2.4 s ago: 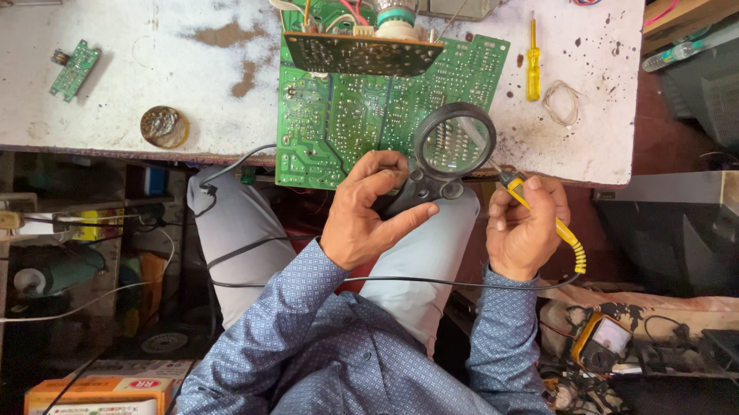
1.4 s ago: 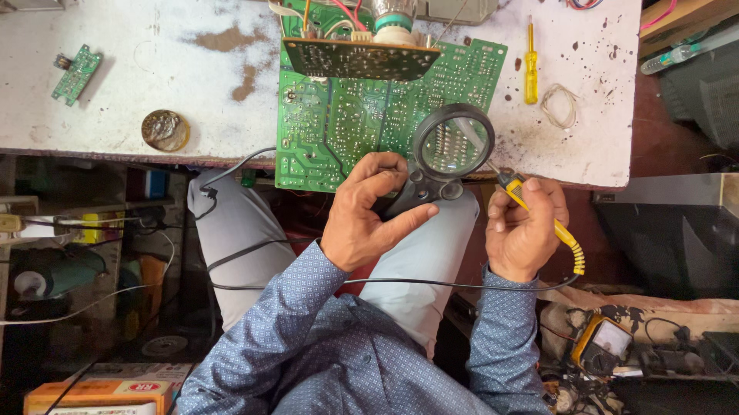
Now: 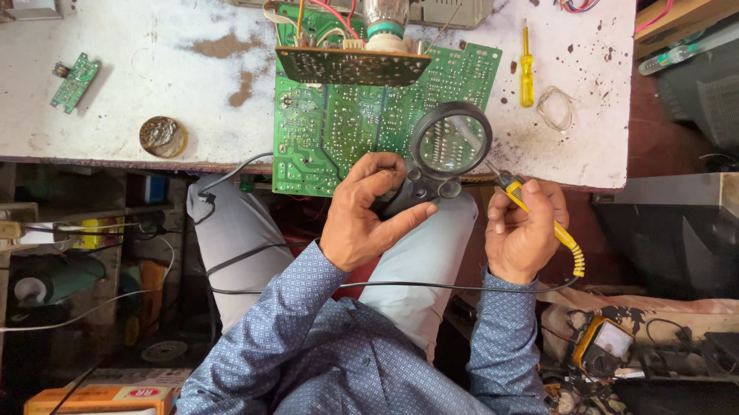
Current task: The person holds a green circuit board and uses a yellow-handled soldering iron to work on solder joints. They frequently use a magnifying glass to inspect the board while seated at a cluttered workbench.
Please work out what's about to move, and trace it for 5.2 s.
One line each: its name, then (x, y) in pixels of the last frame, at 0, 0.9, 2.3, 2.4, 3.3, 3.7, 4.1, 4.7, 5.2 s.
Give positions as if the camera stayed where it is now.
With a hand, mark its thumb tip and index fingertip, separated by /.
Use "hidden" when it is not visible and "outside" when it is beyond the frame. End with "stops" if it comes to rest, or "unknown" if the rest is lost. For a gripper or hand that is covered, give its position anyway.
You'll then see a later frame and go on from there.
black magnifying glass: (438, 169) (438, 171) (439, 169) (439, 169) (439, 169) (438, 171) (432, 189) (434, 194) (435, 196)
yellow-handled soldering iron: (517, 193) (517, 192) (514, 188) (515, 188) (514, 187) (520, 192) (515, 211) (507, 221) (505, 217)
left hand: (428, 214)/(405, 185) (428, 215)/(405, 186) (429, 213)/(405, 184) (429, 213)/(406, 184) (429, 213)/(405, 186) (429, 216)/(405, 187) (426, 231)/(402, 202) (426, 235)/(403, 207) (427, 236)/(401, 209)
right hand: (535, 186)/(526, 188) (535, 186)/(528, 189) (534, 182)/(525, 190) (536, 182)/(526, 190) (535, 181)/(527, 190) (539, 184)/(530, 191) (535, 206)/(525, 213) (526, 215)/(518, 224) (523, 211)/(513, 216)

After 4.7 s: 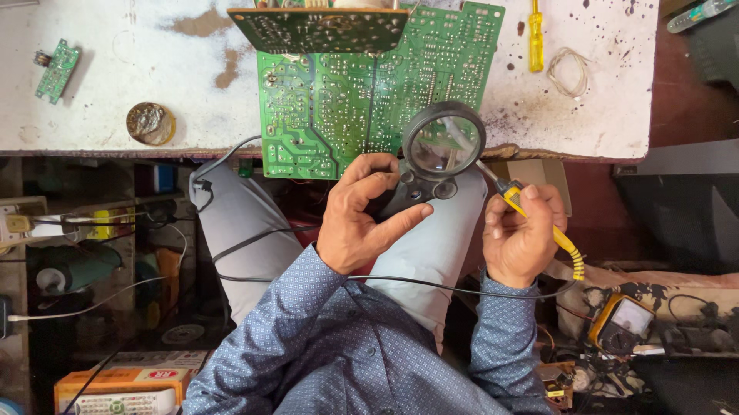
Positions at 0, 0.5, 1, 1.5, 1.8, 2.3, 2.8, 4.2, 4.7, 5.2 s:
black magnifying glass: (432, 171) (433, 173) (433, 171) (448, 157) (452, 151) stops
yellow-handled soldering iron: (514, 197) (511, 193) (511, 192) (533, 187) (535, 180) stops
left hand: (425, 215)/(399, 186) (425, 216)/(398, 189) (425, 216)/(399, 188) (438, 203)/(413, 173) (442, 197)/(414, 173) stops
right hand: (534, 191)/(525, 200) (530, 186)/(520, 192) (532, 186)/(522, 193) (555, 179)/(542, 188) (556, 173)/(546, 179) stops

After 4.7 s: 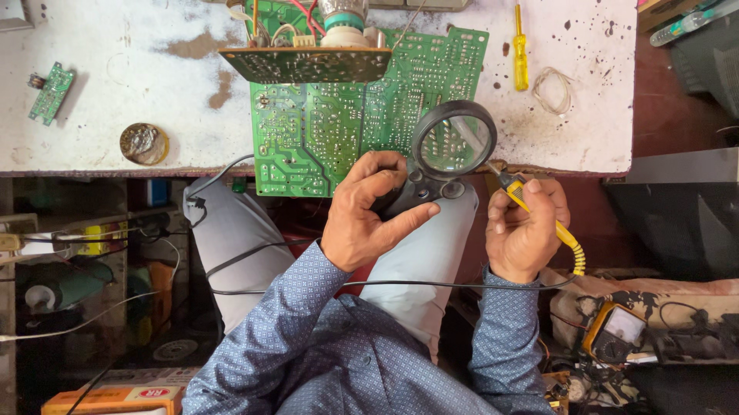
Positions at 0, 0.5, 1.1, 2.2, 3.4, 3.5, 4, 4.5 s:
yellow-handled soldering iron: (517, 191) (520, 191) (518, 190) (519, 188) (570, 203) (560, 201) (552, 194) (556, 195)
right hand: (537, 186)/(528, 189) (539, 185)/(530, 190) (537, 184)/(527, 189) (540, 182)/(529, 189) (586, 194)/(578, 203) (576, 192)/(569, 200) (566, 186)/(560, 194) (573, 186)/(566, 193)

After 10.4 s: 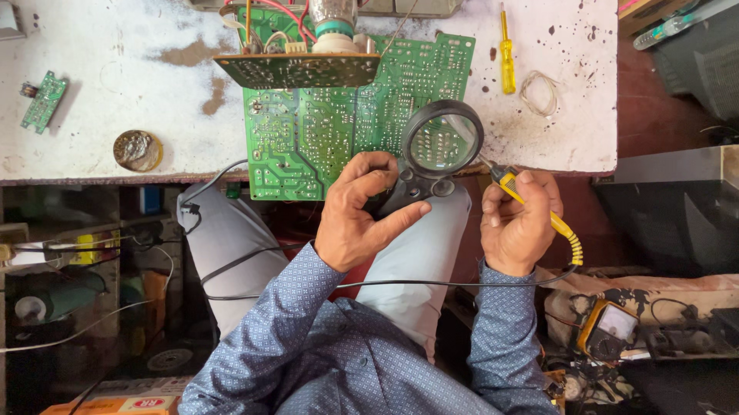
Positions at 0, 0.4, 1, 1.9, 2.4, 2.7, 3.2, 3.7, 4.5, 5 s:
yellow-handled soldering iron: (510, 184) (511, 184) (511, 184) (511, 183) (511, 184) (529, 184) (546, 194) (537, 187) (510, 186) (508, 183)
right hand: (529, 177)/(520, 182) (531, 176)/(521, 181) (532, 176)/(521, 181) (530, 176)/(521, 181) (531, 175)/(521, 180) (551, 180)/(542, 184) (564, 186)/(557, 196) (553, 178)/(546, 186) (529, 180)/(520, 189) (528, 176)/(519, 183)

